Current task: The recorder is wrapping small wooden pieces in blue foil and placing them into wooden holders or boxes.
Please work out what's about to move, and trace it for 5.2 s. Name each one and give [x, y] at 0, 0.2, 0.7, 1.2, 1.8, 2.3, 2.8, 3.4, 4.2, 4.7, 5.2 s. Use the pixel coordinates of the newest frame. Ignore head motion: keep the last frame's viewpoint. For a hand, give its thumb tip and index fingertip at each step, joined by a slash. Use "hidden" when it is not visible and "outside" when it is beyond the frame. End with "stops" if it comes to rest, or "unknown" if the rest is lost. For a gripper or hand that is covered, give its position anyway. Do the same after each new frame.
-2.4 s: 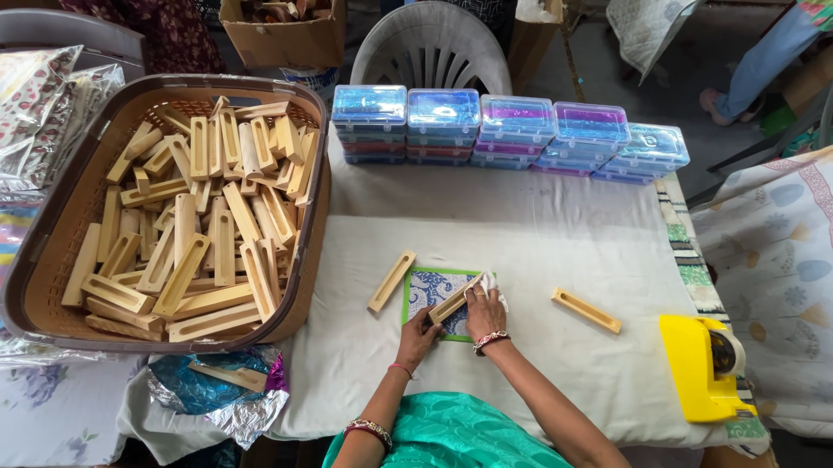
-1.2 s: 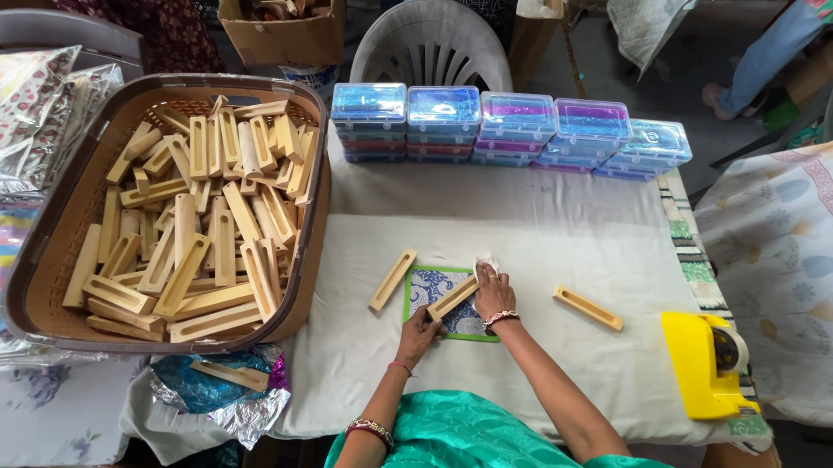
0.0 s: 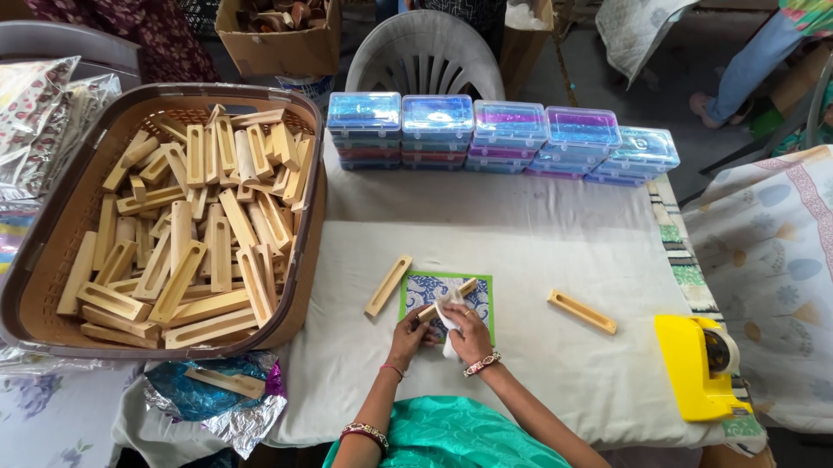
white wiping cloth: [449, 316] [432, 305] [474, 283] [450, 297] [477, 312] [472, 309] [465, 303] [449, 306] [447, 322] [451, 316] [479, 308]
right hand: [455, 329]/[444, 310] [437, 334]/[425, 314] [471, 307]/[465, 288] [451, 323]/[440, 304] [476, 307]/[472, 287] [474, 307]/[470, 290] [461, 321]/[450, 307] [452, 325]/[441, 301] [448, 335]/[442, 317] [455, 332]/[445, 313] [480, 317]/[475, 293]

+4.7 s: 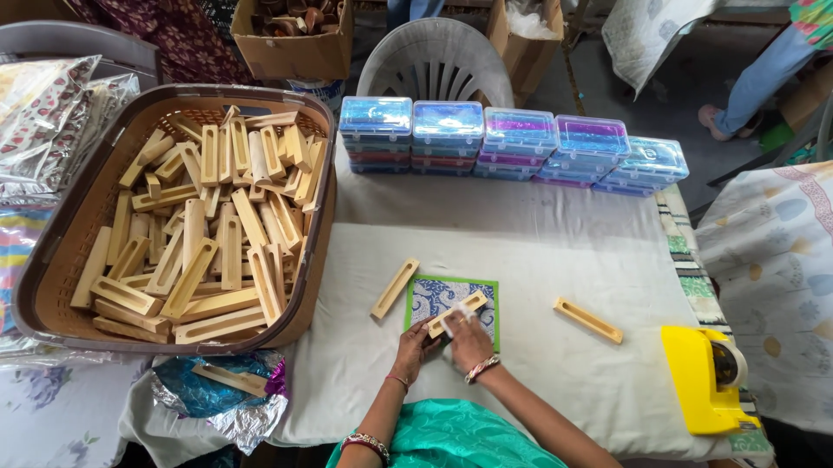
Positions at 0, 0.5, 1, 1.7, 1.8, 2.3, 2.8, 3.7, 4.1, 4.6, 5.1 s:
white wiping cloth: [456, 321] [483, 313] [444, 331] [454, 323] [471, 319] [450, 327] [480, 301] [456, 311] [483, 311] [442, 321] [465, 308]
left hand: [427, 324]/[435, 316] [426, 323]/[434, 317] [424, 323]/[433, 316] [425, 325]/[434, 317] [425, 325]/[434, 317] [425, 324]/[434, 315] [440, 324]/[444, 324] [428, 320]/[440, 332] [429, 320]/[444, 331] [430, 322]/[440, 323] [432, 320]/[436, 326]
right hand: [459, 337]/[449, 317] [484, 322]/[480, 298] [449, 357]/[434, 336] [453, 346]/[442, 323] [469, 331]/[461, 309] [453, 352]/[436, 328] [480, 307]/[480, 286] [457, 337]/[447, 311] [491, 301]/[494, 283] [436, 338]/[430, 317] [462, 288]/[463, 273]

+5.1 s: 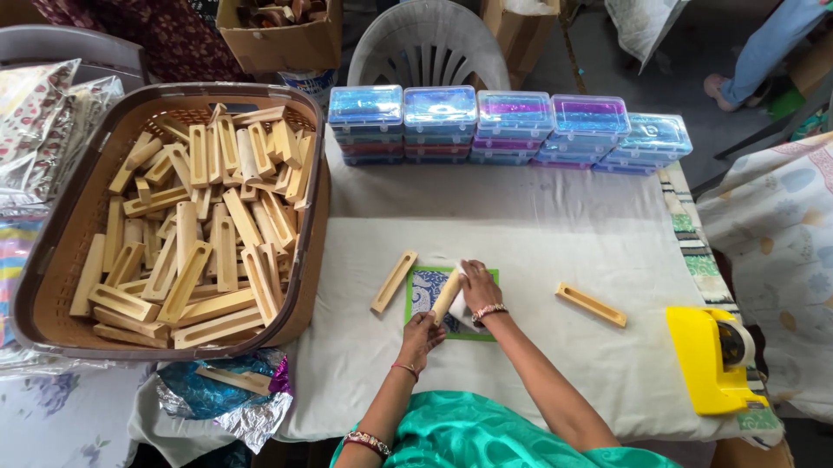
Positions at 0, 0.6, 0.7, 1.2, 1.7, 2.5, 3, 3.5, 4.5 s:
slotted wooden holder: [445, 296] [446, 299] [446, 299] [453, 293] [447, 299] [446, 302] [449, 294] [444, 298] [469, 278]
white wiping cloth: [463, 296] [467, 281] [467, 278] [446, 299] [465, 279] [471, 280] [439, 305] [467, 295] [485, 283]
left hand: [431, 310]/[435, 316] [443, 324]/[432, 305] [444, 326]/[433, 305] [443, 325]/[435, 304] [443, 326]/[434, 306] [442, 326]/[432, 306] [435, 322]/[430, 303] [433, 321]/[427, 303] [472, 286]/[469, 272]
right hand: [460, 277]/[461, 262] [472, 293]/[468, 281] [465, 292]/[461, 282] [452, 318]/[443, 307] [463, 303]/[454, 277] [465, 310]/[457, 289] [445, 324]/[432, 304] [467, 293]/[465, 268] [493, 291]/[488, 272]

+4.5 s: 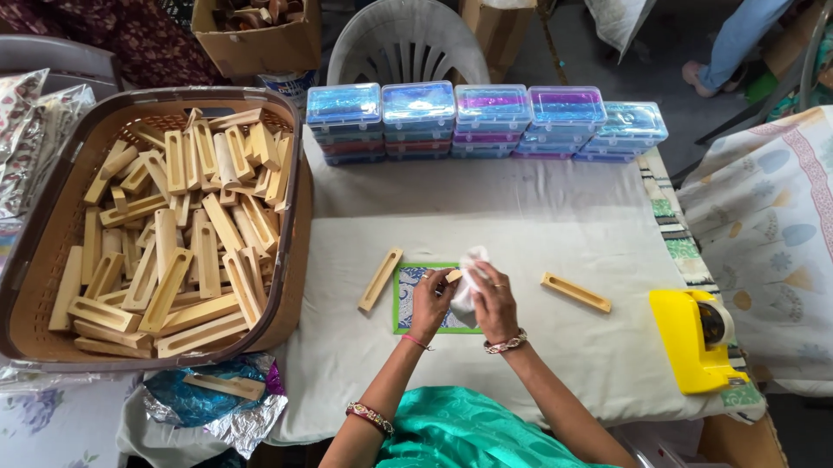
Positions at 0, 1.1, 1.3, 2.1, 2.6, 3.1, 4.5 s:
slotted wooden holder: [453, 276] [423, 289] [425, 299] [435, 294] [428, 289] [424, 299] [424, 298]
white wiping cloth: [469, 281] [441, 312] [449, 313] [452, 303] [457, 294] [450, 276] [450, 266]
left hand: [457, 284]/[452, 270] [423, 293]/[415, 274] [412, 302]/[406, 288] [421, 318]/[413, 283] [415, 316]/[404, 294] [416, 319]/[410, 298] [405, 311]/[410, 301]
right hand: [476, 288]/[470, 269] [441, 296]/[431, 280] [453, 300]/[445, 282] [460, 290]/[452, 274] [449, 323]/[456, 287] [438, 292]/[438, 269] [442, 279]/[445, 263]

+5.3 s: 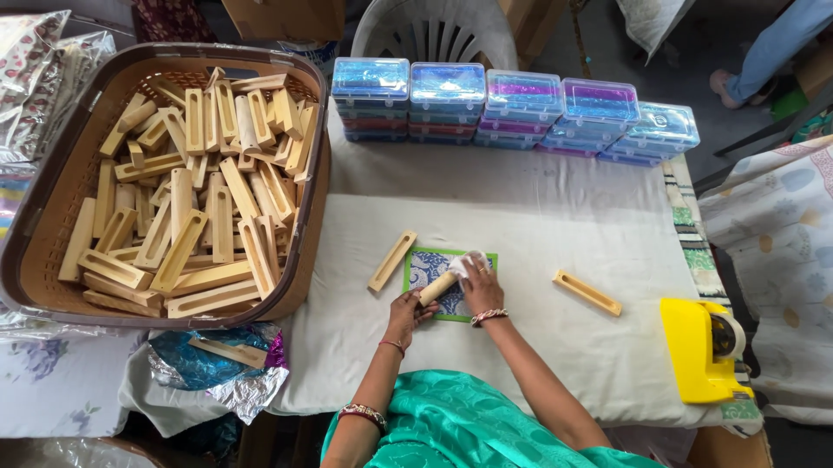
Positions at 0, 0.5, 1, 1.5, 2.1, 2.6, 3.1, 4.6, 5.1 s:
slotted wooden holder: [440, 286] [449, 283] [449, 290] [453, 288] [457, 283] [449, 292] [435, 277] [403, 263] [403, 263]
white wiping cloth: [466, 264] [451, 282] [482, 271] [447, 290] [431, 296] [476, 268] [509, 296] [522, 298] [521, 293]
left hand: [415, 290]/[424, 288] [431, 302]/[427, 289] [430, 306]/[429, 290] [427, 306]/[427, 291] [427, 314]/[425, 292] [433, 314]/[429, 293] [422, 302]/[417, 284] unknown
right hand: [460, 278]/[462, 259] [452, 294]/[449, 276] [478, 284]/[475, 275] [446, 300]/[445, 287] [427, 312]/[427, 295] [469, 282]/[475, 269] [505, 293]/[515, 283] [512, 297]/[524, 295] [518, 292]/[530, 291]

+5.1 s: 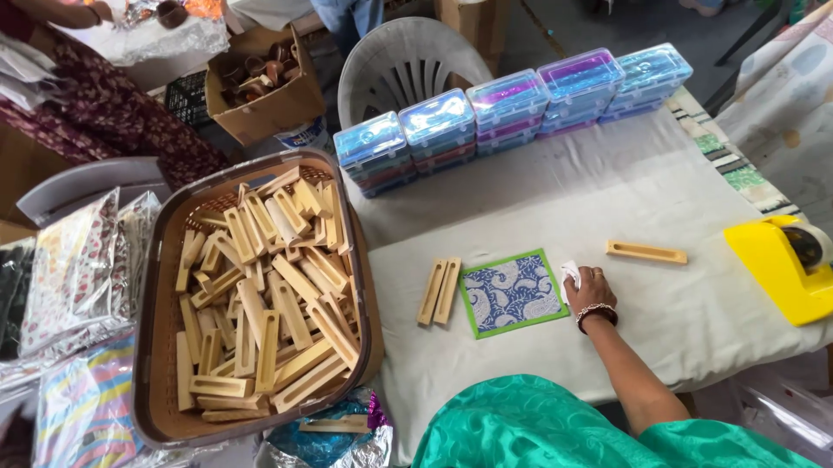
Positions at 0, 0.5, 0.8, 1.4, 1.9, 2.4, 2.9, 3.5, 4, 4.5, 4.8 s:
slotted wooden holder: [446, 290] [446, 290] [452, 288] [450, 294] [445, 307] [438, 312] [439, 324] [448, 332] [465, 323] [480, 319] [495, 295]
slotted wooden holder: [431, 291] [431, 291] [439, 290] [436, 296] [431, 309] [424, 314] [429, 315] [440, 317] [522, 283] [562, 279] [554, 278]
white wiping cloth: [570, 278] [577, 282] [576, 281] [572, 287] [577, 283] [627, 279] stops
right hand: [567, 277]/[579, 272] [575, 280]/[586, 276] [571, 279]/[582, 274] [570, 282]/[582, 276] [580, 276]/[592, 269] [632, 277]/[652, 260] [463, 316]/[454, 299] [460, 305]/[456, 298] [536, 297]/[541, 289] [570, 300]/[578, 277] [568, 298]/[574, 285]

